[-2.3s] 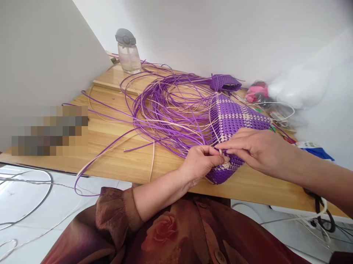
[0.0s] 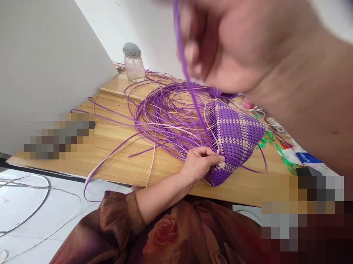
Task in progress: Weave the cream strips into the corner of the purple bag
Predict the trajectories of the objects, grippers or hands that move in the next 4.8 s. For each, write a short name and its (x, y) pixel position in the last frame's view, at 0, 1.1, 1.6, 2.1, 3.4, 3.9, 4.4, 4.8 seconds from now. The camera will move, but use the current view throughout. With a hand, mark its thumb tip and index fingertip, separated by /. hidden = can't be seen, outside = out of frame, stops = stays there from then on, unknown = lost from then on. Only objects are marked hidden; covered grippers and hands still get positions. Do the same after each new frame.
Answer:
purple and cream checked woven bag: (233, 138) (231, 144) (229, 146) (231, 145) (236, 152) (236, 153) (238, 139) (238, 140)
cream weaving strip: (206, 123) (206, 123) (206, 123) (206, 123) (206, 123) (206, 123) (246, 110) (241, 118)
purple weaving strip: (190, 88) (199, 142) (202, 151) (195, 127) (200, 151) (196, 151) (197, 155) (197, 158)
left hand: (232, 159)/(218, 161) (230, 158)/(215, 160) (229, 158)/(216, 158) (231, 158)/(215, 161) (223, 154)/(211, 162) (222, 153)/(211, 162) (223, 157)/(214, 160) (224, 157)/(214, 163)
right hand: (162, 13)/(170, 72) (184, 112)/(192, 116) (201, 149)/(208, 151) (188, 105)/(189, 109) (205, 152)/(209, 154) (203, 153)/(209, 154) (223, 154)/(219, 158) (223, 154)/(224, 160)

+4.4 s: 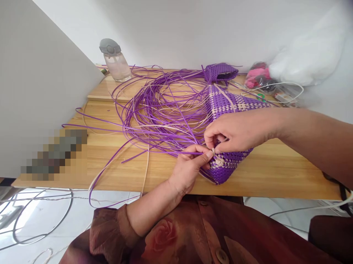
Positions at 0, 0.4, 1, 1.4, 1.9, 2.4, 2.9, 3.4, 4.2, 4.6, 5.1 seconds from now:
purple and cream checked woven bag: (234, 128) (236, 129) (237, 129) (239, 131) (241, 131) (242, 132) (240, 133) (241, 131) (240, 133) (238, 133) (236, 130)
cream weaving strip: (222, 99) (216, 111) (219, 112) (219, 113) (221, 113) (220, 113) (220, 117) (220, 121) (219, 132) (220, 132) (222, 131)
purple weaving strip: (190, 153) (190, 157) (204, 153) (213, 156) (214, 161) (214, 162) (214, 167) (216, 166) (215, 167) (218, 166) (225, 166)
left hand: (218, 152)/(210, 156) (219, 153)/(210, 160) (208, 150)/(207, 164) (215, 154)/(213, 159) (234, 168)/(221, 163) (235, 167)/(220, 165) (237, 174)/(222, 171) (243, 175)/(224, 168) (239, 169)/(228, 171) (238, 167)/(230, 170) (242, 166)/(237, 170)
right hand: (220, 148)/(216, 153) (220, 148)/(222, 154) (226, 147)/(227, 153) (225, 147)/(229, 153) (226, 148)/(231, 156) (225, 151)/(229, 157) (225, 150)/(229, 158) (229, 154)/(227, 162) (240, 168)/(241, 170) (243, 168)/(243, 171) (249, 165)/(248, 169)

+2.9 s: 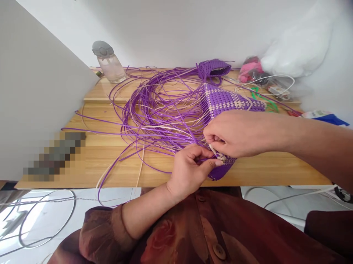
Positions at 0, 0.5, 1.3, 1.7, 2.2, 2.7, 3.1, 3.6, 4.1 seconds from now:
cream weaving strip: (210, 110) (209, 113) (208, 124) (209, 124) (213, 124) (206, 128) (205, 129) (212, 129) (215, 130)
purple weaving strip: (207, 158) (208, 157) (208, 158) (211, 157) (218, 157) (215, 155) (215, 154) hidden hidden
left hand: (228, 163)/(215, 161) (232, 163)/(217, 159) (228, 157)/(220, 161) (229, 156)/(222, 160) (233, 155)/(229, 160) (229, 154)/(227, 158) (232, 155)/(227, 158) (239, 156)/(230, 159) (238, 155)/(228, 158)
right hand: (217, 142)/(221, 149) (220, 145)/(219, 153) (230, 156)/(232, 159) (233, 157)/(234, 160) (240, 154)/(239, 159) (234, 156)/(236, 160) (230, 155)/(234, 157) (233, 159)/(237, 162) (240, 160)/(247, 167)

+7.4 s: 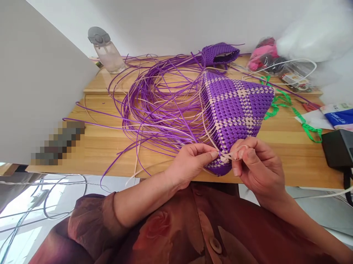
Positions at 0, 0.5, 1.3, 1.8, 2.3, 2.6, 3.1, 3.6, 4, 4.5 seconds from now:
purple and cream checked woven bag: (235, 114) (233, 114) (227, 113) (226, 113) (226, 113) (226, 114) (228, 113) (230, 115) (232, 131) (231, 132)
cream weaving strip: (206, 130) (202, 132) (198, 132) (195, 131) (197, 132) (196, 131) (195, 131) (192, 130) (197, 108) (190, 110)
left hand: (233, 155)/(220, 156) (233, 161)/(220, 157) (231, 160)/(215, 157) (219, 154)/(212, 154) (220, 156)/(215, 157) (221, 156)/(215, 156) (220, 157)/(218, 164) (218, 159)/(221, 168) (220, 158)/(221, 166) (243, 160)/(218, 168)
right hand: (244, 148)/(239, 159) (246, 147)/(241, 157) (232, 152)/(233, 157) (229, 153)/(229, 157) (228, 155)/(229, 157) (228, 155)/(229, 159) (230, 160)/(229, 162) (220, 140)/(223, 149) (207, 98)/(211, 99) (195, 105)/(200, 107)

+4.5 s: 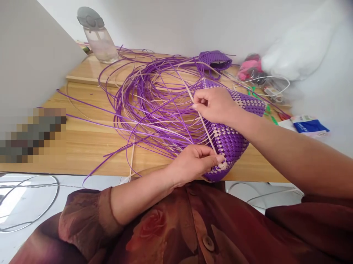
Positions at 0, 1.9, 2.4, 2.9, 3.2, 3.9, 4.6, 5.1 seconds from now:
purple and cream checked woven bag: (232, 132) (221, 140) (215, 140) (208, 143) (206, 141) (207, 137) (207, 138) (210, 141)
cream weaving strip: (197, 109) (167, 135) (167, 135) (168, 142) (166, 145) (191, 164) (196, 204) (213, 219)
left hand: (244, 157)/(217, 166) (208, 198)/(193, 183) (203, 186)/(194, 179) (203, 187)/(192, 176) (203, 185)/(193, 174) (206, 182)/(194, 170) (203, 181)/(192, 173) (205, 183)/(183, 160)
right hand: (194, 105)/(200, 108) (250, 122)/(241, 129) (200, 157)/(196, 164) (190, 157)/(177, 158) (181, 149)/(159, 132) (197, 167)/(212, 179) (209, 172)/(199, 153) (197, 167)/(207, 173)

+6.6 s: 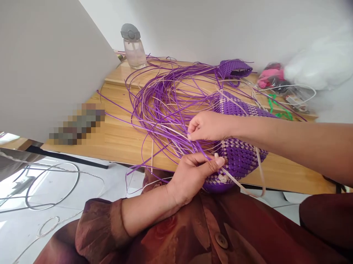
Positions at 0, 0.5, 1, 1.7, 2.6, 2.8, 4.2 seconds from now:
purple and cream checked woven bag: (240, 143) (240, 136) (242, 137) (240, 130) (242, 132) (243, 131) (245, 131)
cream weaving strip: (259, 194) (255, 189) (265, 188) (261, 191) (254, 194) (253, 190) (257, 194)
purple weaving strip: (201, 148) hidden hidden (220, 154) (230, 161) (230, 160) (218, 157)
left hand: (232, 158)/(226, 164) (223, 154)/(223, 161) (225, 159)/(212, 146) (227, 158)/(211, 155) (233, 151)/(221, 167) (239, 160)/(219, 164) (237, 167)/(222, 165)

